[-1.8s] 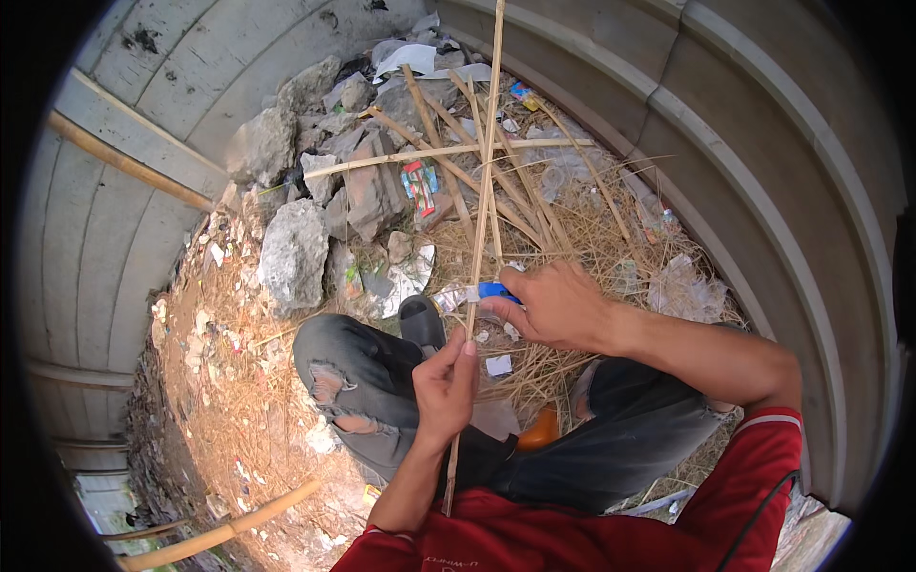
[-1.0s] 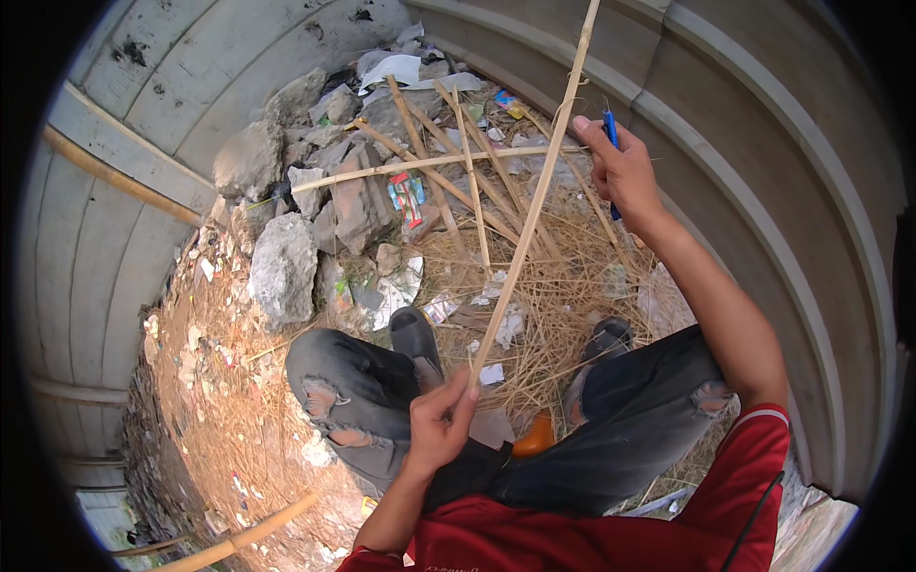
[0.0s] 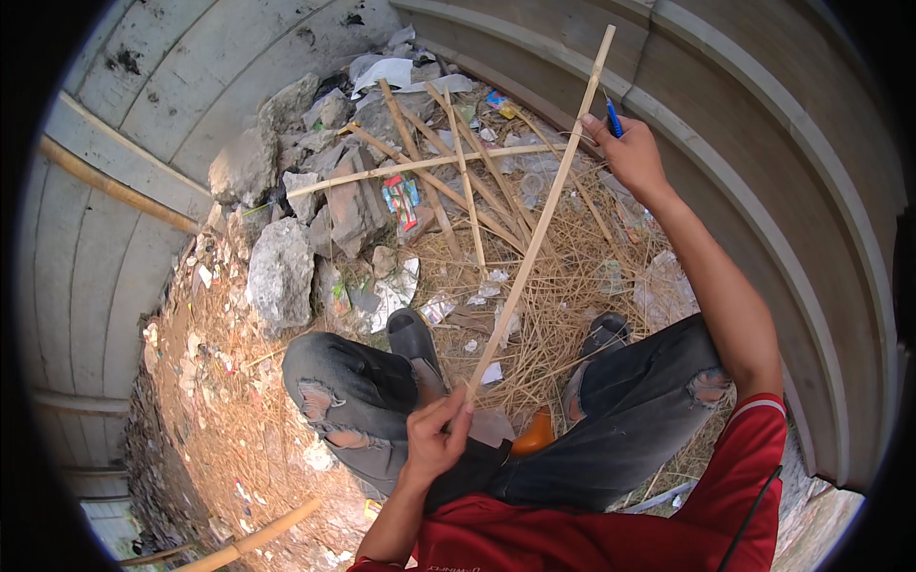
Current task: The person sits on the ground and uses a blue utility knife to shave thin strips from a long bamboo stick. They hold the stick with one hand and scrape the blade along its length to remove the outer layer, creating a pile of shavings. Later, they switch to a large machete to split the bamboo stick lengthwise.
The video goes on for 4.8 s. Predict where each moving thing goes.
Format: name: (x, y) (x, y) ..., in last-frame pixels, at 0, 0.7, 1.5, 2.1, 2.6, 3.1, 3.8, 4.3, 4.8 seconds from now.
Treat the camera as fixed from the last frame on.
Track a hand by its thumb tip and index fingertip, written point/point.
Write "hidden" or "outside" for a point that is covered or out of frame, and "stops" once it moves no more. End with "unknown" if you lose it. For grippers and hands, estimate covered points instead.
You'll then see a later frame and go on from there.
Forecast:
long bamboo strip: (544, 222) (523, 219) (436, 244) (486, 244) (462, 232) (523, 232) (504, 249) (474, 235) (512, 247)
blue utility knife: (615, 123) (583, 150) (516, 224) (514, 200) (480, 269) (628, 112) (542, 197) (489, 278) (553, 166)
left hand: (467, 405)/(464, 386) (459, 400)/(456, 380) (437, 362)/(443, 356) (461, 383)/(463, 360) (447, 377)/(448, 361) (453, 440)/(460, 427) (466, 395)/(473, 370) (454, 357)/(457, 342) (462, 390)/(460, 373)
right hand: (582, 120)/(597, 146) (553, 158)/(571, 165) (500, 235)/(521, 229) (498, 207)/(518, 215) (470, 278)/(491, 272) (629, 113)/(623, 139) (505, 205)/(527, 230) (483, 279)/(514, 279) (526, 174)/(553, 196)

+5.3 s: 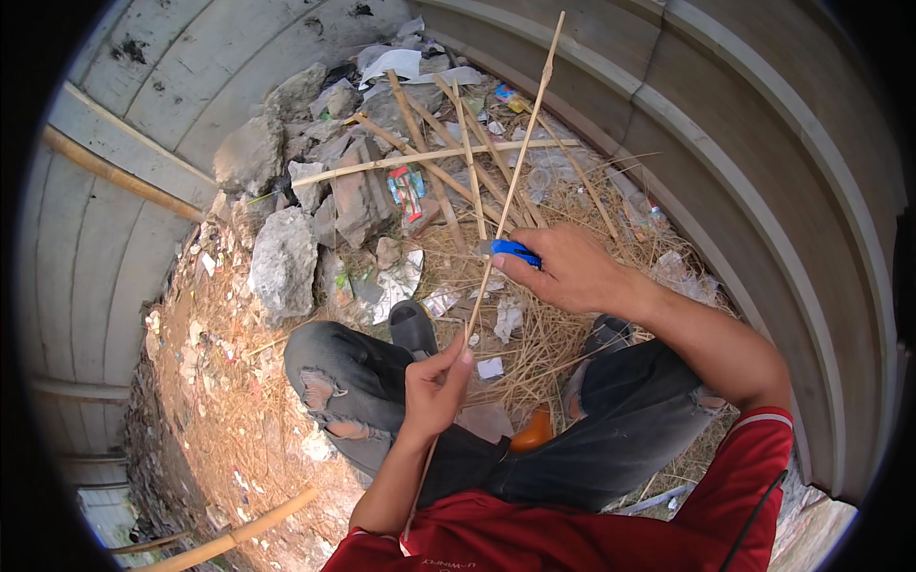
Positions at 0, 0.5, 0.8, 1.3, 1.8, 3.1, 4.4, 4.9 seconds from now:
long bamboo strip: (497, 240) (493, 270) (505, 265) (507, 270) (516, 271) (578, 232) (472, 224) (460, 228)
blue utility knife: (515, 253) (548, 161) (566, 156) (589, 143) (574, 161) (649, 143) (524, 248) (471, 352)
left hand: (468, 357)/(470, 335) (463, 375)/(461, 350) (468, 390)/(465, 367) (470, 389)/(467, 366) (472, 396)/(470, 370) (463, 432)/(470, 411) (467, 389)/(462, 363) (461, 374)/(457, 348)
right hand: (497, 266)/(526, 263) (533, 167)/(557, 186) (552, 162)/(578, 173) (566, 150)/(576, 134) (581, 160)/(579, 143) (630, 97)/(609, 111) (500, 261)/(519, 259) (471, 365)/(494, 343)

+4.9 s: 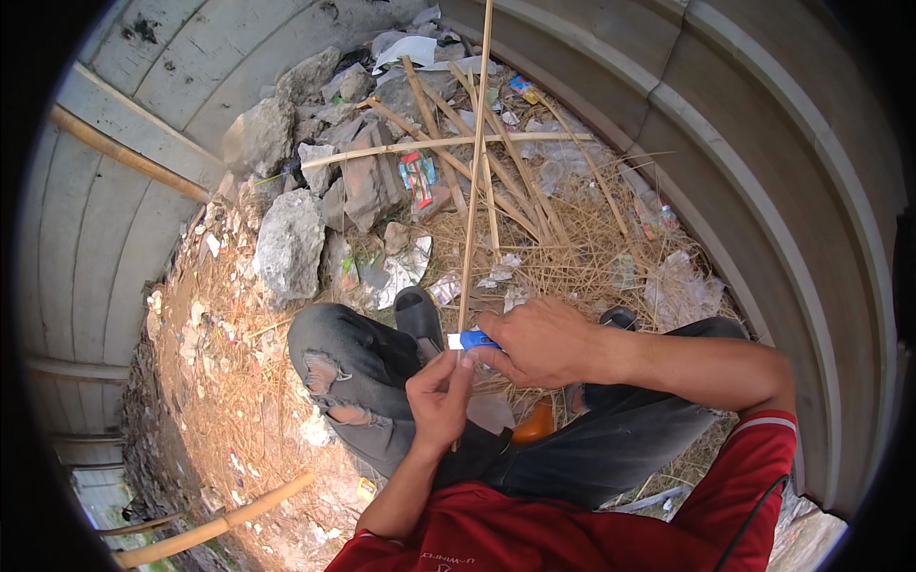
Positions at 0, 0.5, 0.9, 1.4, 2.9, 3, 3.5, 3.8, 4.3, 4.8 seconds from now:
long bamboo strip: (472, 214) (475, 214) (488, 206) (497, 196) (470, 202) (478, 203) (468, 202) (463, 189) (554, 217) (508, 215)
blue utility knife: (479, 340) (479, 327) (566, 155) (518, 244) (482, 341) (501, 274) (547, 219) (486, 347) (587, 106) (595, 158)
left hand: (467, 363)/(465, 336) (465, 372)/(463, 351) (467, 400)/(467, 375) (484, 377)/(479, 344) (457, 375)/(469, 350) (462, 383)/(472, 358) (463, 400)/(474, 375) (458, 383)/(473, 358) (484, 432)/(491, 408) (468, 427)/(488, 407)
right hand: (479, 353)/(503, 332) (477, 331)/(500, 316) (547, 165)/(558, 194) (483, 267)/(501, 257) (479, 354)/(502, 330) (494, 285)/(522, 274) (539, 230)/(559, 229) (485, 360)/(507, 334) (577, 110)/(593, 137) (561, 152)/(559, 171)

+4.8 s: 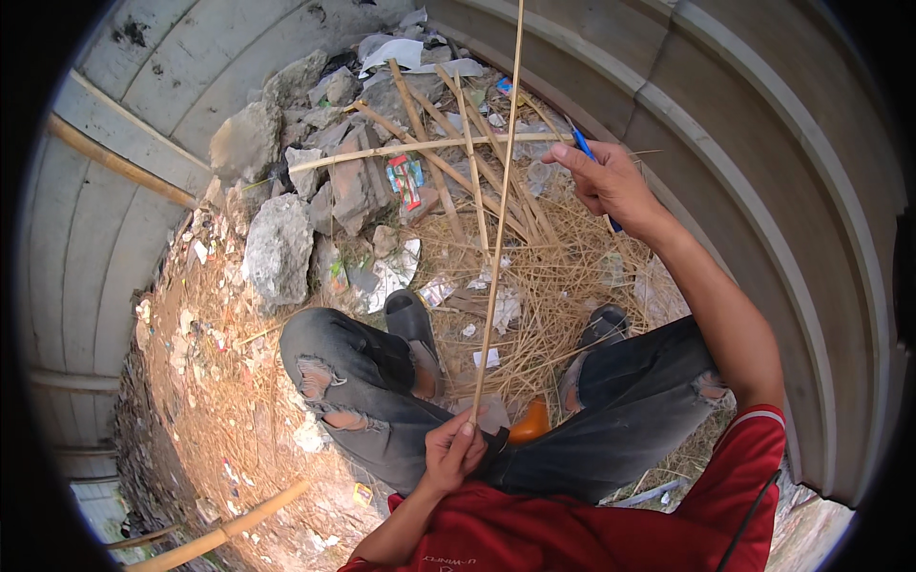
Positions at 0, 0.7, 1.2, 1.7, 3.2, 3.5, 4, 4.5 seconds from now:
long bamboo strip: (502, 214) (493, 219) (468, 221) (552, 216) (468, 213) (513, 199) (475, 195) (558, 209)
blue utility knife: (590, 157) (504, 271) (481, 311) (644, 104) (488, 268) (553, 192) (481, 340) (593, 128)
left hand: (467, 428)/(485, 407) (474, 342)/(480, 311) (460, 336)/(467, 307) (466, 428)/(476, 401) (465, 364)/(459, 342) (484, 390)/(479, 370) (471, 362)/(465, 339) (494, 420)/(491, 401)
right hand: (557, 151)/(553, 170) (475, 296)/(498, 293) (477, 321)/(501, 304) (630, 94)/(642, 123) (480, 278)/(513, 272) (531, 195)/(556, 214) (479, 358)/(498, 331) (580, 129)/(600, 160)

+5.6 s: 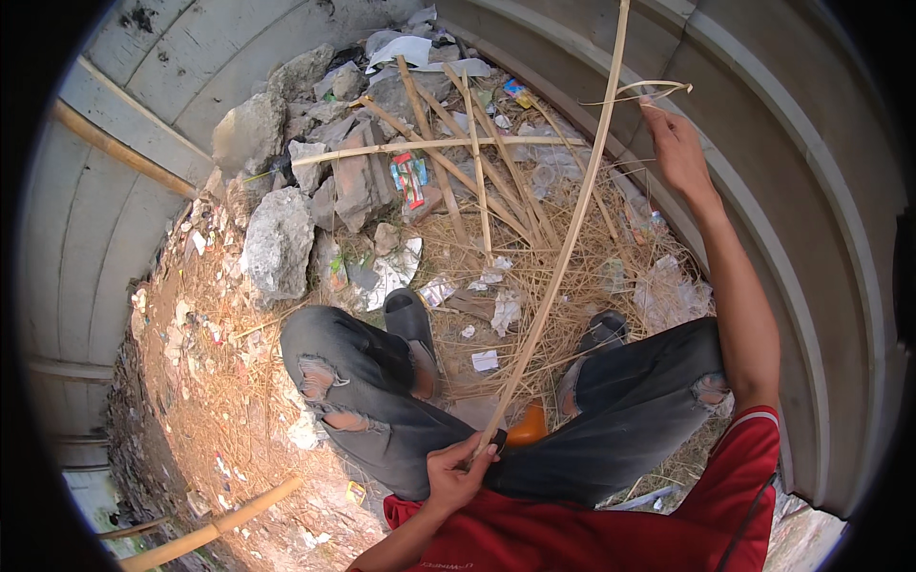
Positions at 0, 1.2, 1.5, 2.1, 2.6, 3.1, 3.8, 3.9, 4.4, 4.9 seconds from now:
long bamboo strip: (575, 229) (452, 292) (454, 293) (458, 298) (458, 297) (370, 255) (371, 262) (400, 311) (457, 288) (483, 282)
blue utility knife: (651, 103) hidden hidden hidden hidden hidden (584, 281) (591, 286) (594, 204) (514, 281)
left hand: (492, 447)/(490, 427) (454, 421)/(450, 399) (454, 420)/(451, 398) (459, 419)/(457, 396) (462, 420)/(460, 397) (435, 370)/(424, 327) (434, 303)/(412, 275) (427, 312)/(423, 274) (454, 290)/(479, 283) (479, 280)/(495, 257)
right hand: (650, 101)/(656, 140) (841, 260)/(833, 256) (841, 263)/(834, 259) (842, 272)/(836, 267) (861, 268)/(854, 258) unknown

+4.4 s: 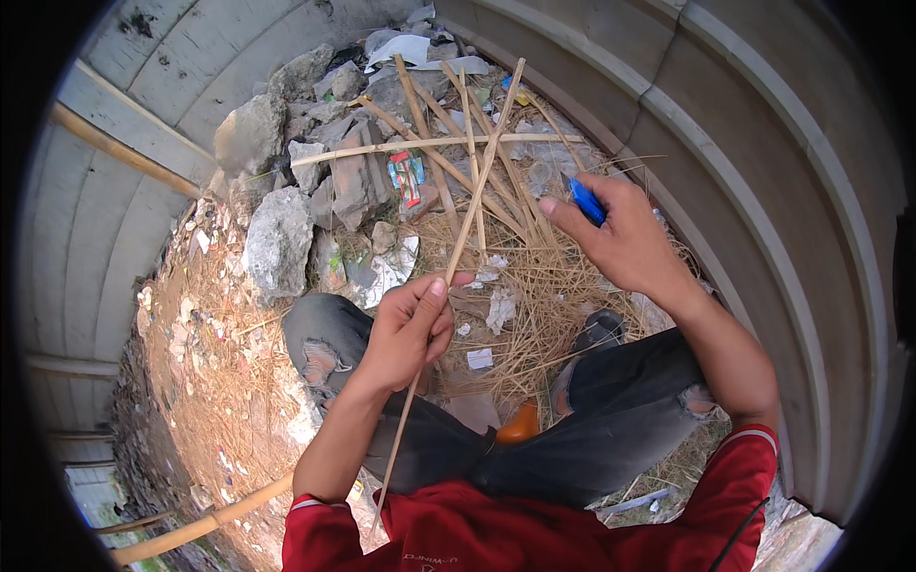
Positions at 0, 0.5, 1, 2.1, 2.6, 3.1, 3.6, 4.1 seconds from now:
long bamboo strip: (447, 283) (475, 277) (476, 318) (481, 323) (489, 324) (492, 303) (512, 287) (497, 284)
blue utility knife: (587, 202) (505, 277) (543, 224) (556, 218) (602, 169) (574, 214) (596, 178) (552, 208)
left hand: (442, 285)/(470, 279) (470, 275)/(488, 253) (473, 311)/(495, 291) (478, 321)/(502, 305) (484, 325)/(510, 308) (479, 308)/(508, 300) (493, 316)/(515, 297) (480, 317)/(502, 304)
right hand: (553, 210)/(582, 216) (497, 291)/(515, 275) (529, 233)/(550, 235) (551, 225)/(540, 206) (567, 166)/(570, 172) (528, 210)/(537, 223) (569, 176)/(575, 200) (528, 222)/(556, 237)

